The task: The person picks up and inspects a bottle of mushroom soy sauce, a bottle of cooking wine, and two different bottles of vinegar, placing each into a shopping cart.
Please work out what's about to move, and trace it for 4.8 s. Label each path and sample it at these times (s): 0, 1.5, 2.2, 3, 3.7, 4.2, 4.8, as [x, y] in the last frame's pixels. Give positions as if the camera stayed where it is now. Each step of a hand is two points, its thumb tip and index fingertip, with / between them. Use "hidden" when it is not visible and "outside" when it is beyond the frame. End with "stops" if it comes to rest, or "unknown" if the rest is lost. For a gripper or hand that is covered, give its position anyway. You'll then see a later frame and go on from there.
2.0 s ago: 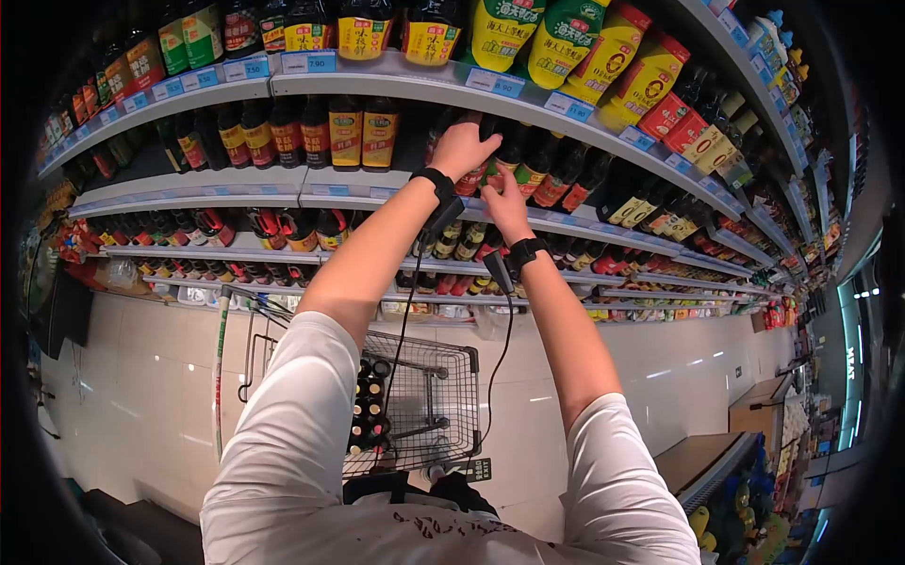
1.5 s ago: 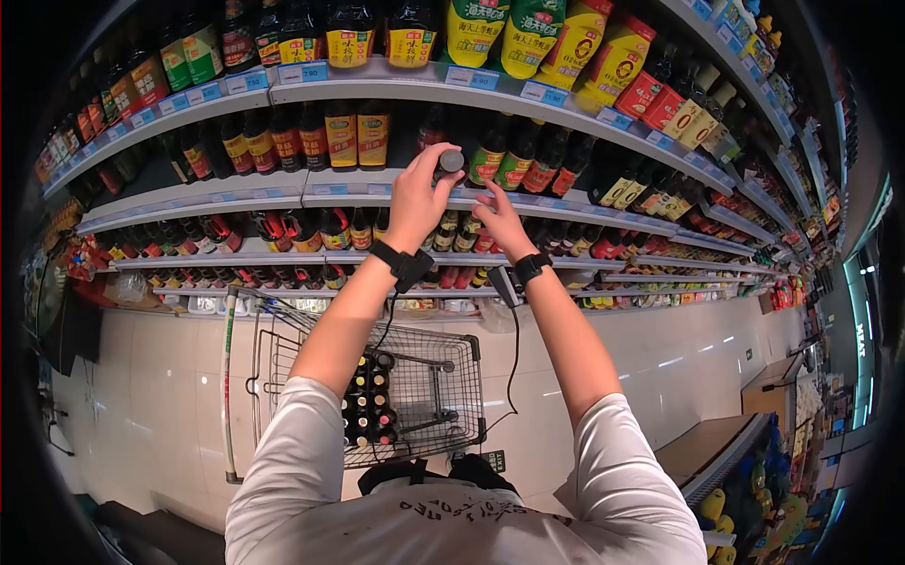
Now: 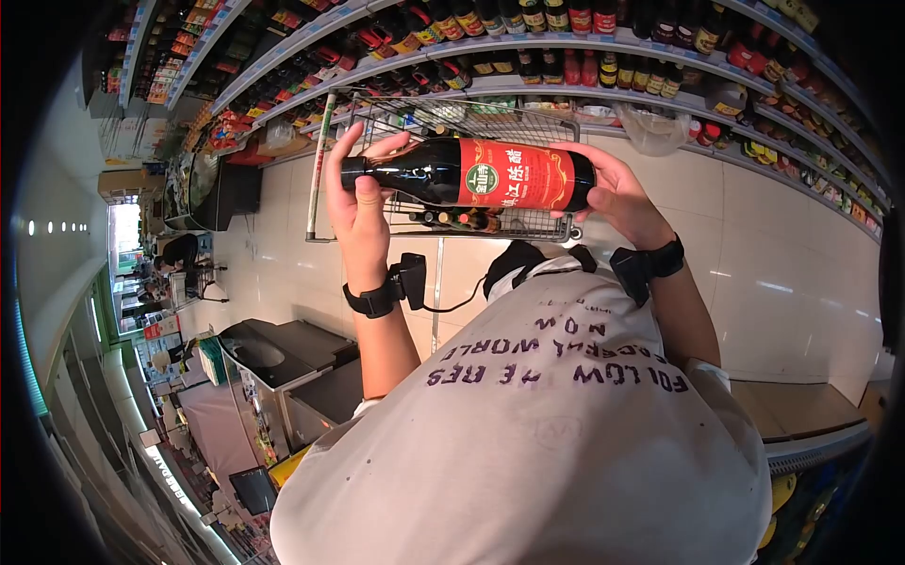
dark vinegar bottle with red label and black cap: [474, 174] [483, 181] [455, 199] [465, 195] [469, 200] [470, 189] [464, 200]
left hand: [365, 174]/[354, 124] [391, 160]/[393, 162] [360, 186]/[366, 184] [385, 196]/[388, 197] [390, 183]/[392, 189] [386, 167]/[403, 146] [381, 150]/[401, 156]
right hand: [596, 193]/[553, 150] [568, 163]/[547, 157] [548, 166]/[521, 193] [550, 165]/[526, 194] [539, 193]/[528, 193] [543, 182]/[532, 197] [534, 206]/[512, 202]

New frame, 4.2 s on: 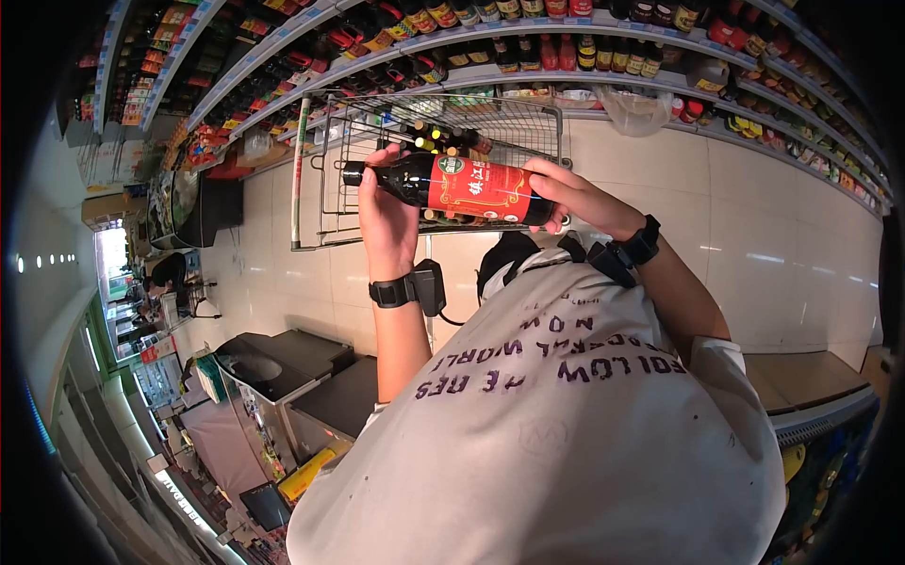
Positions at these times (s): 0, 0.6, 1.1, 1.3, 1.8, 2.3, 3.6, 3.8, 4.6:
dark vinegar bottle with red label and black cap: [455, 186] [450, 199] [445, 188] [448, 188] [472, 191] [479, 184] [488, 205] [488, 204] [473, 213]
left hand: [364, 171]/[380, 147] [358, 153]/[379, 157] [362, 145]/[380, 152] [365, 149]/[381, 153] [422, 196]/[411, 161] [461, 186]/[457, 175] [483, 216]/[477, 211] [480, 215]/[478, 208] outside
right hand: [531, 174]/[520, 189] [524, 200]/[500, 197] [512, 200]/[497, 177] [519, 183]/[500, 183] [536, 159]/[519, 195] [511, 174]/[506, 188] [487, 214]/[491, 222] [506, 220]/[508, 221] outside

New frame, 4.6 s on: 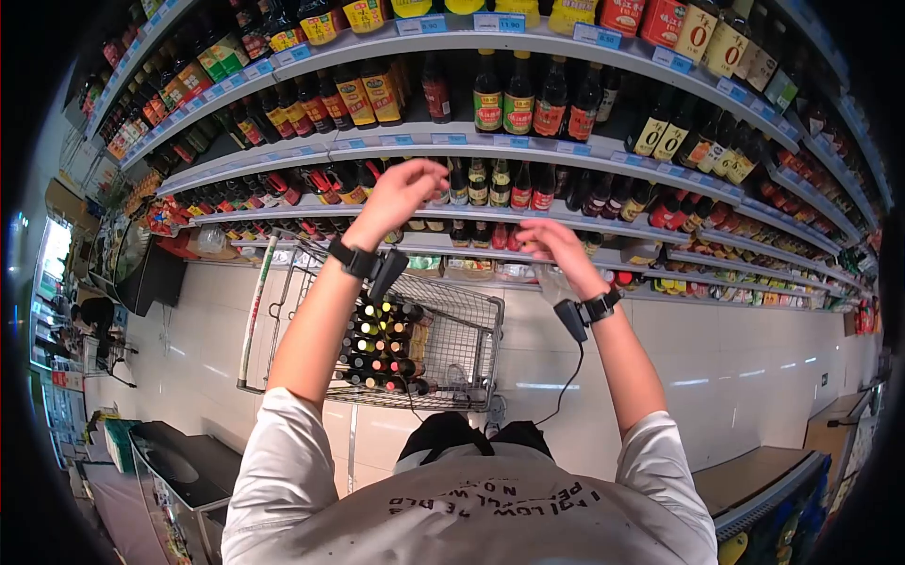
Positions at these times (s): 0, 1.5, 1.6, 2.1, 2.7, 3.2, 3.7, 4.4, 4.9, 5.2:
vinegar bottle with green label and yellow cap: [488, 97] [417, 243] [417, 322] [407, 439] [389, 457] [403, 460] [449, 465] [487, 445] [516, 393] [518, 396]
left hand: [434, 176]/[444, 174] [397, 231]/[384, 191] [388, 292]/[383, 260] [357, 410]/[361, 383] [333, 414]/[318, 365] [331, 410]/[339, 372] [372, 424]/[371, 373] [388, 417]/[392, 365] [563, 470]/[555, 462] [565, 453]/[561, 451]
right hand: [538, 230]/[523, 224] [490, 273]/[468, 238] [482, 356]/[457, 315] [484, 433]/[459, 399] [473, 470]/[451, 405] [488, 455]/[462, 413] [518, 456]/[500, 401] [558, 416]/[534, 383] [592, 392]/[573, 335] [572, 385]/[568, 328]

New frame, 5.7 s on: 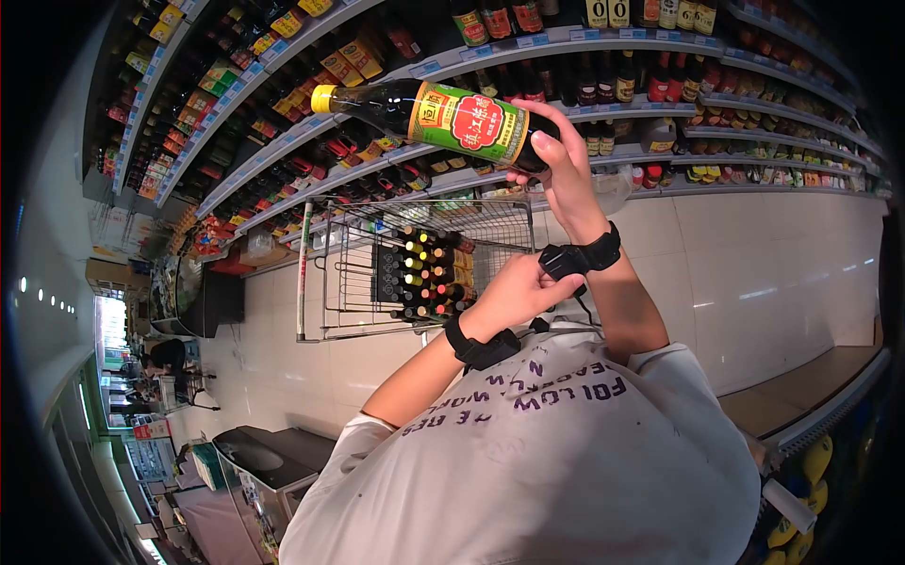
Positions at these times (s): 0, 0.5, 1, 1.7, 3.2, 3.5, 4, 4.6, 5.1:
vinegar bottle with green label and yellow cap: [441, 117] [450, 184] [442, 224] [442, 233] [449, 228] [447, 221] [457, 226] [446, 242] [471, 250]
left hand: [578, 283]/[558, 290] [375, 190]/[357, 145] [368, 220]/[363, 188] [364, 212]/[393, 187] [394, 226]/[405, 179] [399, 204]/[405, 200] [398, 216]/[406, 217] [378, 239]/[376, 232] [452, 239]/[440, 235]
right hand: [537, 131]/[517, 105] [549, 189]/[524, 165] [527, 246]/[507, 212] [521, 251]/[494, 231] [538, 226]/[496, 233] [517, 254]/[496, 206] [527, 206]/[499, 229] [511, 220]/[492, 222] [497, 247]/[498, 252]

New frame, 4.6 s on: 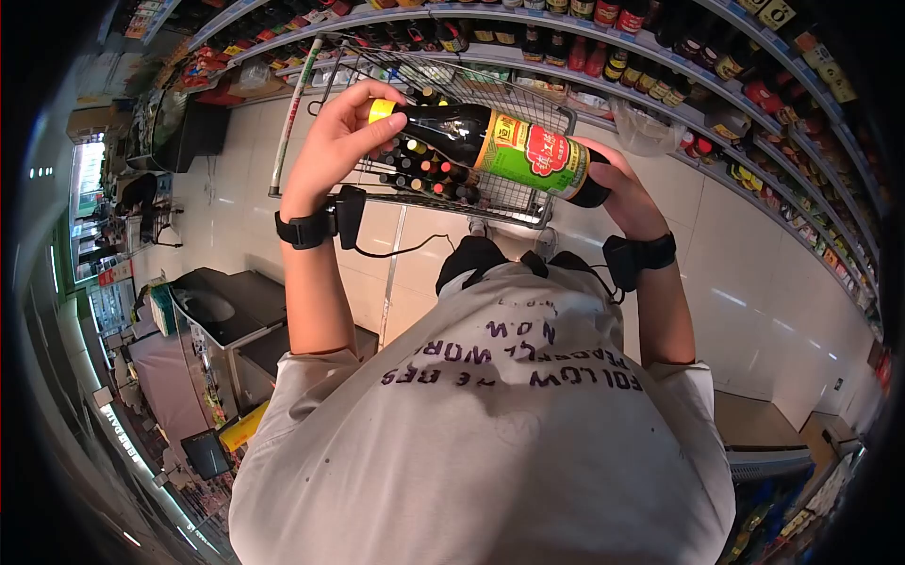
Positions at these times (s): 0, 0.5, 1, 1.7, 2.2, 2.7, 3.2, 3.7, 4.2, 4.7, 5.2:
vinegar bottle with green label and yellow cap: [495, 147] [501, 145] [490, 165] [484, 173] [482, 174] [474, 176] stops
left hand: [404, 119]/[403, 106] [488, 129]/[475, 121] [490, 165]/[485, 154] [479, 176]/[476, 163] [475, 180]/[477, 164] [508, 181]/[508, 184] [562, 162]/[578, 180] [579, 62]/[592, 72] outside outside outside
right hand: [594, 161]/[559, 142] [530, 152]/[527, 155] [488, 174]/[496, 172] [482, 179]/[481, 177] [495, 178]/[491, 181] [538, 159]/[530, 155] [550, 88]/[542, 85] outside outside outside [568, 48]/outside

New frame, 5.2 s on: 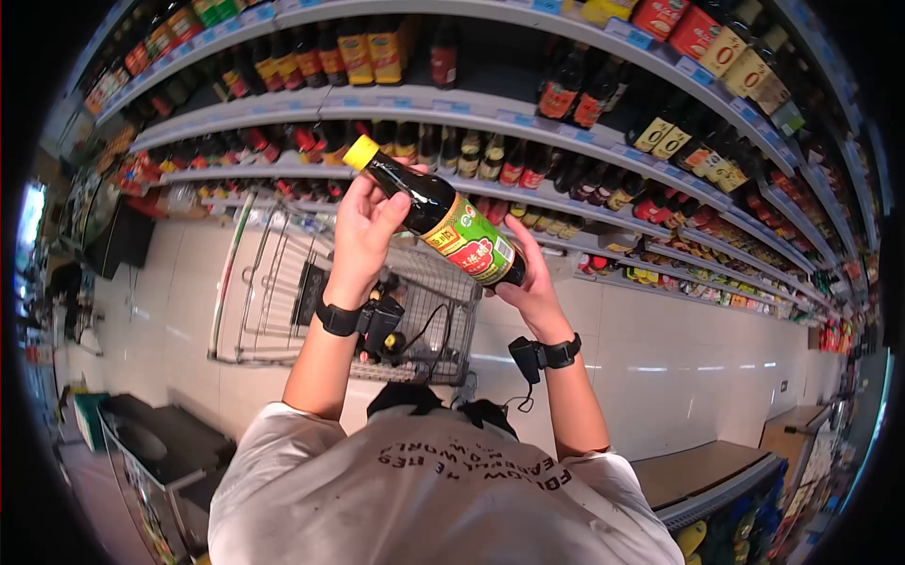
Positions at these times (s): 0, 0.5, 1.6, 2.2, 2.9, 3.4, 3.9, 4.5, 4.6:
vinegar bottle with green label and yellow cap: [444, 218] [371, 357] [308, 298] [285, 292] [277, 298] [274, 308] [266, 317] [278, 313] [276, 315]
left hand: [404, 193]/[401, 159] [304, 358]/[313, 328] [228, 306]/[240, 266] [211, 315]/[213, 260] [217, 315]/[213, 260] [206, 324]/[218, 270] [189, 306]/[210, 291] [196, 295]/[212, 296] [197, 295]/[213, 297]
right hand: [492, 286]/[512, 217] [423, 429]/[413, 376] [326, 340]/[306, 340] [298, 339]/[282, 341] [269, 372]/[285, 332] [262, 374]/[274, 348] [262, 387]/[274, 343] [297, 351]/[292, 350] [294, 355]/[284, 359]

